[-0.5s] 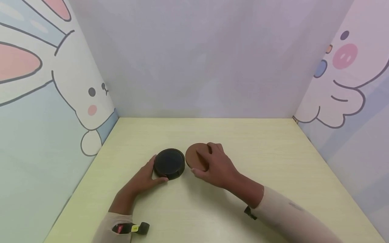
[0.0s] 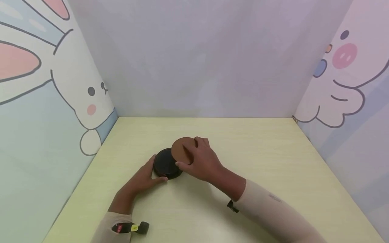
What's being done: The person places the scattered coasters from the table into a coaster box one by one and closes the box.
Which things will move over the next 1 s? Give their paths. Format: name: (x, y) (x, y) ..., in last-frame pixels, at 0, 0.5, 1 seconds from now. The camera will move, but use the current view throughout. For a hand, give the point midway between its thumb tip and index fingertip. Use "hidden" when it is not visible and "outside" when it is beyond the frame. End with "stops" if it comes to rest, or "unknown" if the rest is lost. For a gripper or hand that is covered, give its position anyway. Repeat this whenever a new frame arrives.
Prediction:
round brown coaster: (185, 151) (173, 147) (168, 156)
right hand: (179, 154) (168, 150) (163, 159)

